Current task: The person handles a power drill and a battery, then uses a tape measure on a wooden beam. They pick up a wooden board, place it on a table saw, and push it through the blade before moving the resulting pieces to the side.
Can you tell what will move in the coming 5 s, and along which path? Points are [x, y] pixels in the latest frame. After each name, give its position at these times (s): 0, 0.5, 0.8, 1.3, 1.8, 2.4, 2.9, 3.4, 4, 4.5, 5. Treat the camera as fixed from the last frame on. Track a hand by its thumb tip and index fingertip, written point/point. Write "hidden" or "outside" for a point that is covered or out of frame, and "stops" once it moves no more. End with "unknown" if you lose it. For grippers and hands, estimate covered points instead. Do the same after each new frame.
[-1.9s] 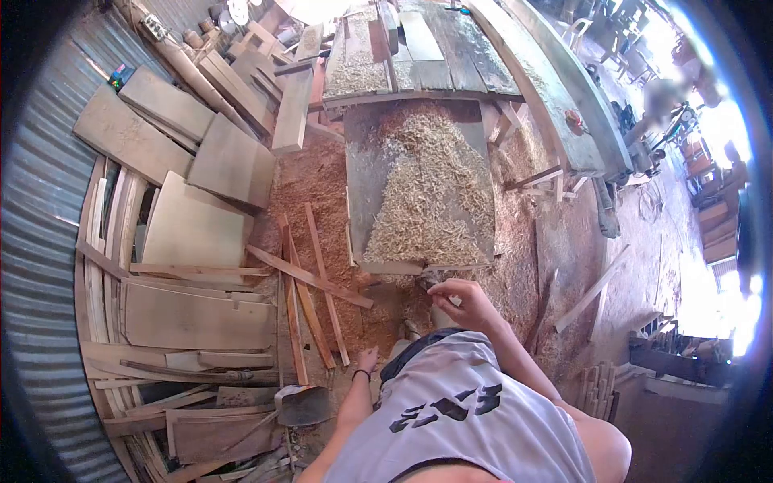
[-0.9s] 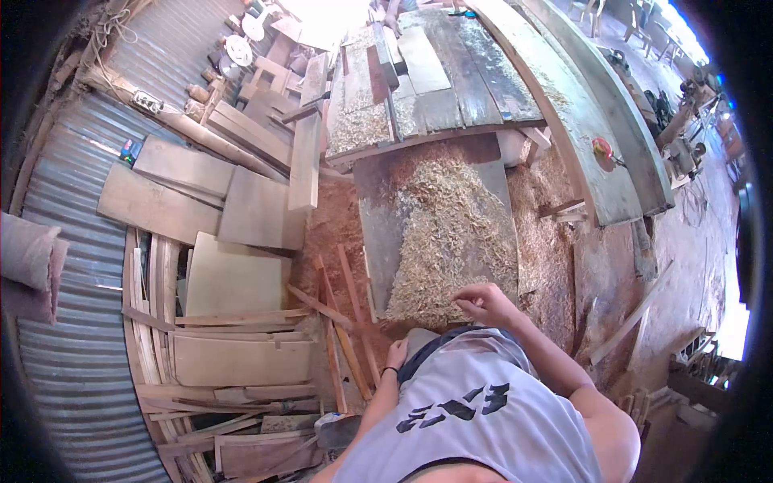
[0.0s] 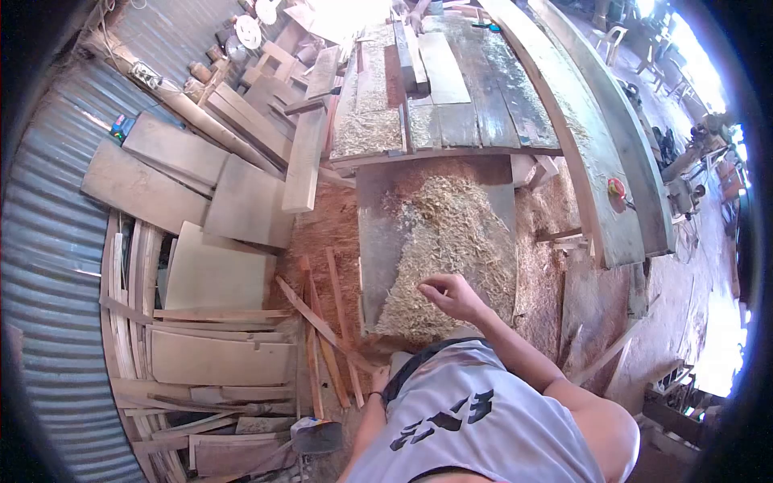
reddish wooden beam: [415, 54] [415, 54] [415, 54] [415, 54] [415, 54] [423, 73] [417, 61] [417, 79] [427, 82] [430, 108] [408, 107]
left hand: [390, 365]/[389, 367] [393, 369]/[392, 372] [391, 370]/[392, 373] [393, 370]/[393, 374] [400, 384]/[399, 386] [401, 373]/[400, 377] [408, 377]/[406, 380] [415, 370]/[414, 371] [413, 216]/[408, 214] [447, 137]/[427, 117] [444, 151]/[428, 130]
right hand: [425, 289]/[423, 287] [459, 293]/[462, 298] [493, 322]/[499, 331] [481, 283]/[487, 289] [453, 141]/[465, 148] [432, 124]/[444, 138] [421, 134]/[436, 140] [422, 144]/[435, 139] [424, 155]/[439, 143] [427, 163]/[436, 154] [425, 180]/[441, 170]

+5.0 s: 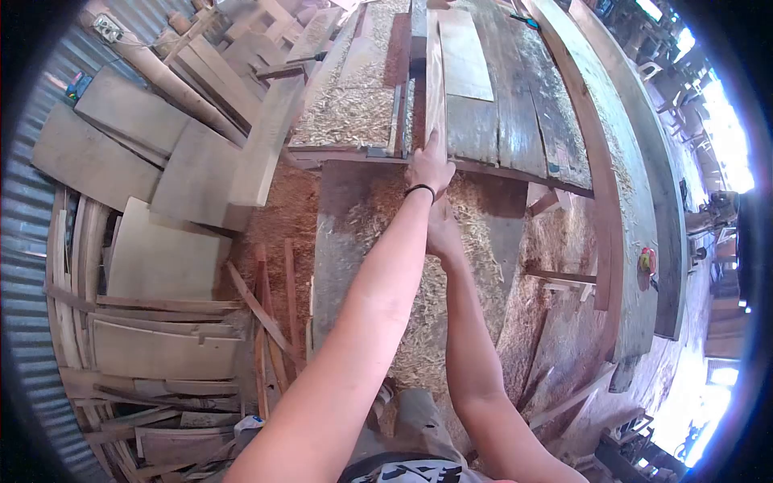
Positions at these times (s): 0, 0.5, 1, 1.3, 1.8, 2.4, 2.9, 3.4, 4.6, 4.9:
reddish wooden beam: [435, 109] [428, 161] [445, 367] [428, 426] hidden hidden hidden outside [576, 388] [576, 388]
thin wooden strip: hidden hidden hidden [447, 311] [449, 399] [269, 334] stops
left hand: [449, 166]/[432, 130] [446, 196]/[431, 154] [438, 371]/[392, 330] [408, 417]/[400, 392] [330, 440]/[364, 458] [297, 455]/[331, 470] [420, 467]/[432, 463] outside outside outside
right hand: [414, 210]/[439, 194] [410, 249]/[441, 225] [385, 418]/[422, 387] [423, 446]/[427, 436] outside [345, 482]/[347, 458] outside outside outside outside/[463, 478]

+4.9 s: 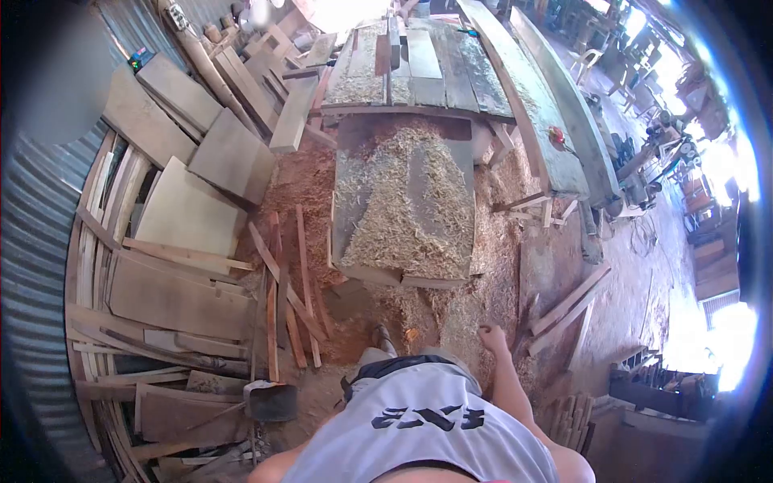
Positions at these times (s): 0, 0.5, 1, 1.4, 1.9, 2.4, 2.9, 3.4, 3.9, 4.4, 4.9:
left hand: [351, 400]/[351, 404] [312, 282]/[319, 292] [348, 337]/[344, 345] [356, 276]/[361, 284] [350, 298]/[355, 302] [334, 308]/[337, 313] [347, 288]/[349, 295] [361, 274]/[362, 281] [358, 307]/[360, 314] [368, 313]/[371, 322] [372, 311]/[374, 320]
right hand: [478, 331]/[480, 327] [470, 333]/[475, 330] [465, 287]/[467, 286] [467, 277]/[469, 282] [451, 247]/[451, 250] [444, 283]/[448, 288] [455, 277]/[457, 282] [458, 255]/[460, 263] [450, 186]/[453, 191] [417, 78]/[418, 79] [405, 68]/[416, 73]

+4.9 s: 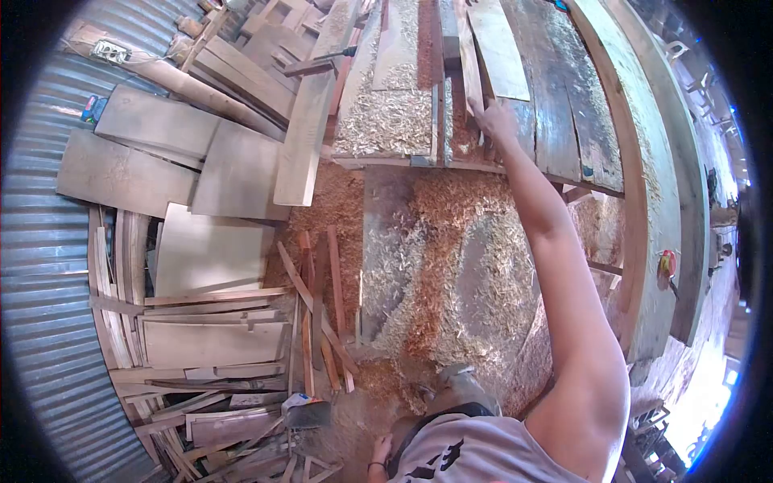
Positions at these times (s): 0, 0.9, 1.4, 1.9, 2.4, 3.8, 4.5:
reddish wooden beam: [470, 66] [473, 76] [479, 90] [483, 95] [479, 115] [477, 171] [427, 402]
left hand: [391, 434]/[393, 436] [393, 429]/[394, 430] [401, 362]/[404, 362] [483, 165]/[458, 145] [489, 153]/[460, 124] [487, 220]/[458, 188] [441, 428]/[424, 393]
right hand: [474, 100]/[491, 103] [468, 138]/[486, 126] [467, 164]/[497, 148] [465, 182]/[488, 168] [463, 197]/[491, 185] [453, 282]/[489, 260] [413, 453]/[437, 432]

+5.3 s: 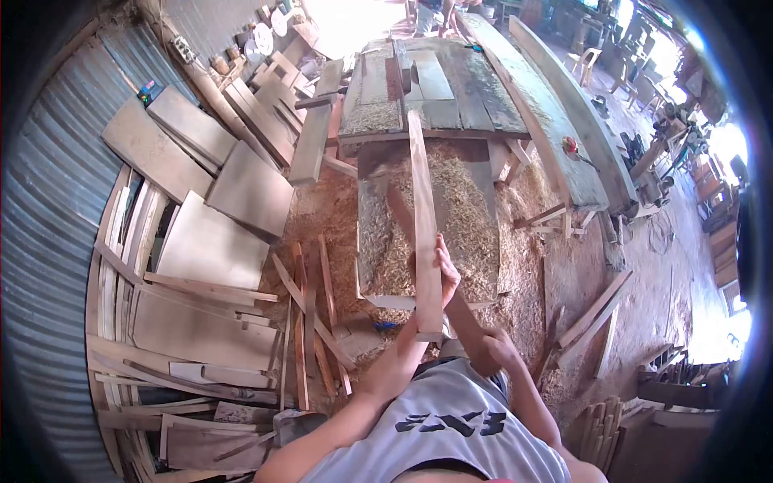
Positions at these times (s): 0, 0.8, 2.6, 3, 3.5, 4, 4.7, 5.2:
reddish wooden beam: [425, 227] [465, 241] [608, 346] stops
thin reddish wooden strip: [452, 299] [320, 299] stops
left hand: [420, 253]/[446, 235] [466, 282]/[472, 293] unknown
right hand: [482, 340]/[476, 340] [468, 247]/[466, 256] unknown

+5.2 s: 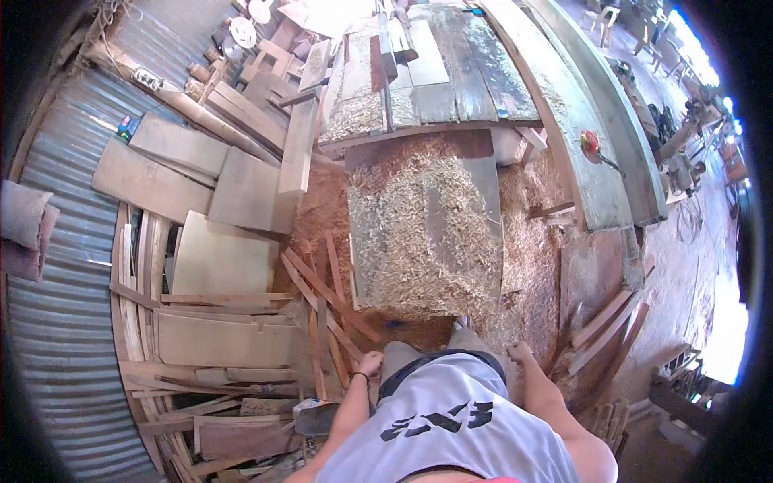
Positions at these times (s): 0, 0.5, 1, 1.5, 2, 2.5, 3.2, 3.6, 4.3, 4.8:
pale rough-edged wooden board: [401, 39] [401, 39] [401, 39] [401, 39] [401, 39] [401, 39] [394, 60] [396, 65] [390, 74] [386, 79]
left hand: [384, 355]/[386, 357] [382, 338]/[384, 339] [381, 361]/[383, 363] [384, 336]/[386, 338] [391, 345]/[393, 346] [396, 334]/[398, 335] [394, 334]/[396, 336] [389, 295]/[393, 296] [409, 133]/[402, 144] [415, 141]/[420, 146]
right hand: [507, 346]/[509, 351] [469, 310]/[470, 312] [470, 308]/[473, 310] [480, 318]/[483, 323] [479, 318]/[482, 325] [476, 247]/[483, 253] [418, 102]/[447, 111] [415, 115]/[438, 118] [418, 132]/[438, 135] [421, 141]/[433, 140]

